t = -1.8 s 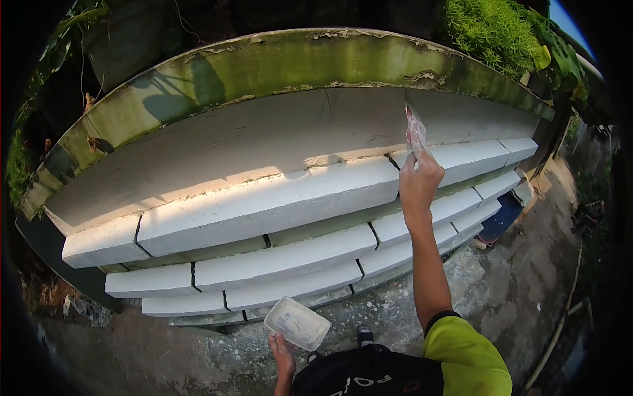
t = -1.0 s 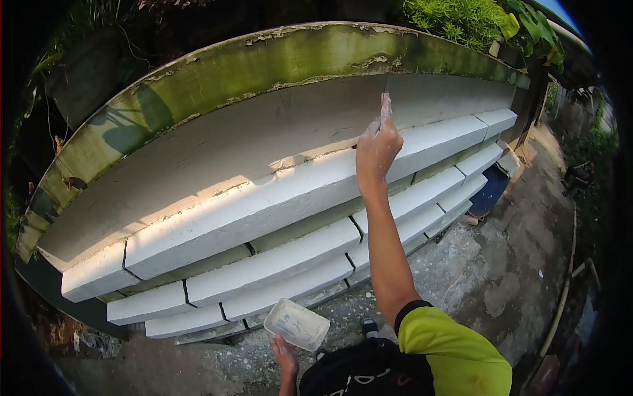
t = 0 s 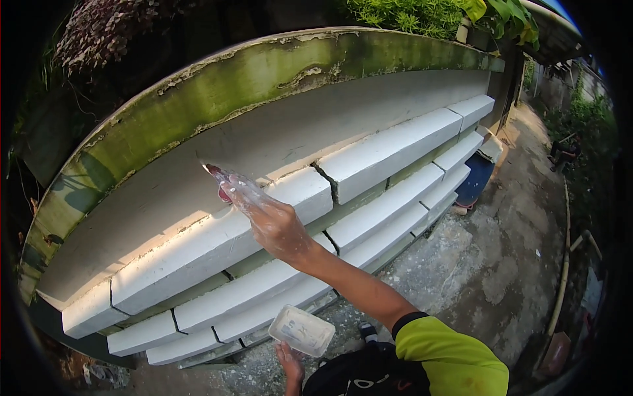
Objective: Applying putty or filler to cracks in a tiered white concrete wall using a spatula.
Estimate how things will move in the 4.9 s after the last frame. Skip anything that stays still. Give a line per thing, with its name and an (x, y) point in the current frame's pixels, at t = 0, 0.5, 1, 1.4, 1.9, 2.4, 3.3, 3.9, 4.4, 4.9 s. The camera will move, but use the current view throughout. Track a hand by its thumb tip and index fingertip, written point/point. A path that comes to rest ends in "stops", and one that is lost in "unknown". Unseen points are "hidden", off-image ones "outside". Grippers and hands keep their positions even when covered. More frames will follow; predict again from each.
red putty spatula: (216, 176) (248, 152) (348, 113) (147, 208) (281, 273) (339, 321) (344, 362) (370, 387) outside outside
rectangular plastic putty tub: (302, 331) (297, 330) (304, 329) (330, 336) (289, 343) (285, 341) (334, 359) (361, 381) outside outside
left hand: (281, 343)/(282, 337) (279, 343)/(281, 333) (281, 343)/(284, 333) (303, 336)/(305, 331) (279, 361)/(281, 356) (272, 357)/(274, 352) (317, 375)/(314, 365) outside/(342, 391) outside outside
right hand: (260, 203)/(239, 179) (255, 198)/(243, 160) (340, 145)/(345, 117) (174, 250)/(153, 219) (307, 285)/(305, 261) (349, 319)/(350, 307) (357, 361)/(348, 349) (380, 390)/(370, 382) outside/(329, 394) outside

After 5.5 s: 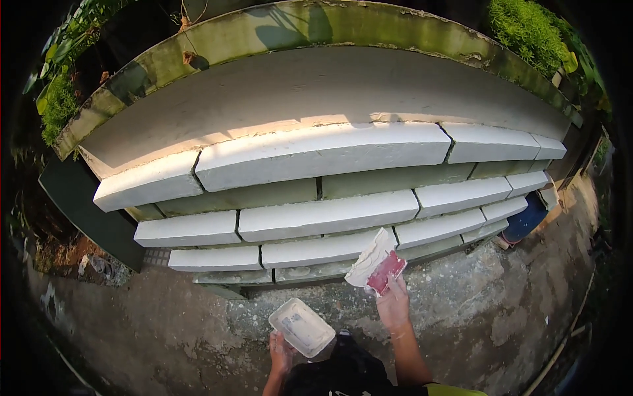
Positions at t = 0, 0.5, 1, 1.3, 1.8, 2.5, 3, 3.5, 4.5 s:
red putty spatula: (378, 265) (411, 164) (348, 88) (418, 84) (429, 83) (414, 90) (461, 89) (478, 106) (407, 88)
rectangular plastic putty tub: (302, 327) (295, 303) (271, 291) (270, 289) (292, 290) (304, 285) (304, 281) (308, 280) (311, 279)
left hand: (277, 333)/(281, 329) (271, 305)/(275, 300) (248, 286)/(255, 283) (248, 281)/(257, 280) (266, 292)/(270, 281) (279, 279)/(286, 279) (280, 278)/(290, 281) (284, 275)/(291, 283) (287, 277)/(295, 282)
right hand: (386, 278)/(384, 261) (407, 184)/(423, 169) (345, 117)/(350, 99) (406, 106)/(412, 95) (413, 107)/(427, 85) (397, 110)/(406, 99) (445, 112)/(453, 101) (474, 121)/(483, 106) (404, 120)/(406, 100)

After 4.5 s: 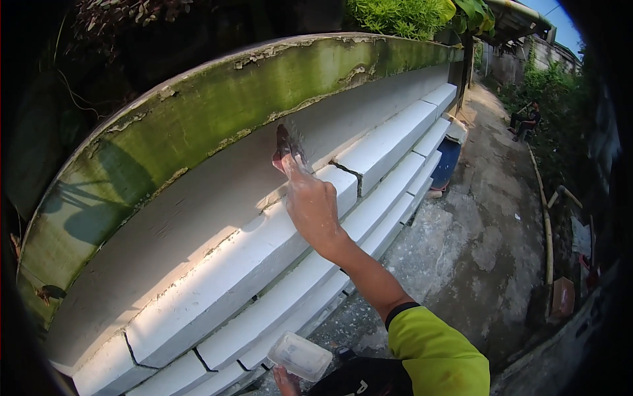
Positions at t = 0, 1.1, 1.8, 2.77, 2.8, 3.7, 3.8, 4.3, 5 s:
red putty spatula: (285, 146) (338, 297) (335, 346) (368, 362) (369, 359) (402, 279) (402, 273) (394, 262) (414, 232)
rectangular plastic putty tub: (300, 356) (306, 348) (304, 369) hidden hidden (377, 295) (378, 290) (382, 273) (407, 241)
right hand: (298, 187)/(290, 162) (346, 315)/(347, 302) (337, 360)/(341, 347) (376, 364)/(375, 340) (377, 360)/(377, 335) (413, 290)/(408, 263) (412, 282)/(409, 257) (401, 277)/(401, 250) (425, 237)/(418, 221)

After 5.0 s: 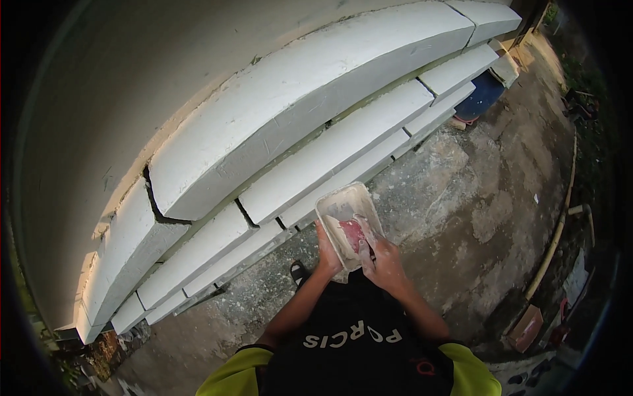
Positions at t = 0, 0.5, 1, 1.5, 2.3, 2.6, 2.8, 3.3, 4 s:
red putty spatula: (347, 233) (358, 217) (377, 222) outside outside outside outside outside outside
rectangular plastic putty tub: (350, 224) (340, 218) (312, 259) (302, 262) (309, 251) (312, 252) (308, 254) (307, 251) (316, 248)
left hand: (314, 220)/(344, 211) (304, 218)/(332, 202) (278, 253)/(304, 239) (269, 258)/(293, 242) (277, 248)/(301, 232) (279, 248)/(302, 233) (277, 251)/(301, 234) (273, 247)/(297, 231) (282, 244)/(306, 230)
right hand: (363, 245)/(361, 218) (372, 218)/(378, 190) (383, 241)/(386, 216) (475, 16)/(485, 7) (325, 43)/outside outside (323, 52)/(317, 9) (327, 38)/outside (440, 0)/outside

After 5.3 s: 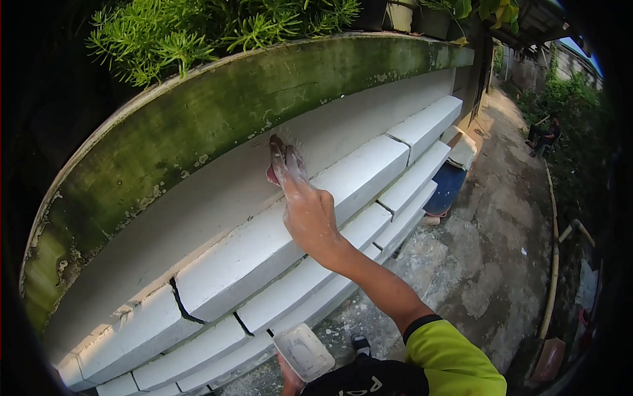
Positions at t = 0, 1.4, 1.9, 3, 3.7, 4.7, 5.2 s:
red putty spatula: (280, 156) (345, 126) (350, 109) (311, 137) (351, 144) (327, 143) (360, 131)
right hand: (294, 198)/(281, 161) (331, 163)/(341, 136) (341, 144)/(345, 125) (311, 182)/(311, 159) (351, 170)/(355, 147) (328, 170)/(329, 132) (355, 159)/(360, 123)

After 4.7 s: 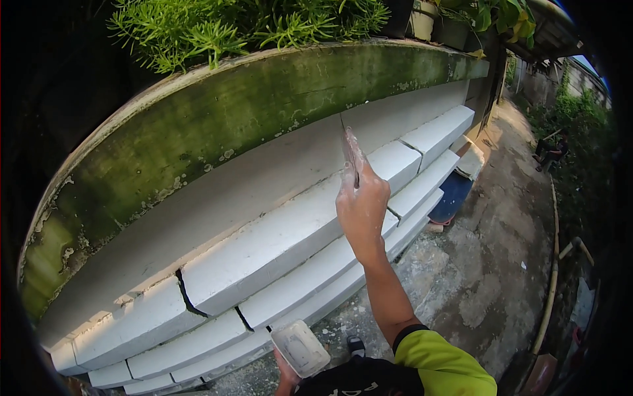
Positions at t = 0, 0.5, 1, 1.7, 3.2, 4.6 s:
red putty spatula: (348, 147) (380, 137) (397, 127) (350, 128) (338, 132) (306, 333)
rectangular plastic putty tub: (300, 348) (297, 348) (297, 347) (304, 346) (298, 352) (294, 337)
left hand: (272, 345)/(292, 333) (269, 345)/(289, 334) (270, 344)/(288, 334) (277, 340)/(297, 330) (270, 348)/(289, 336) (259, 336)/(283, 323)
right hand: (347, 173)/(351, 136) (372, 164)/(380, 129) (391, 148)/(399, 123) (342, 163)/(343, 145) (331, 166)/(334, 139) (317, 342)/(316, 319)

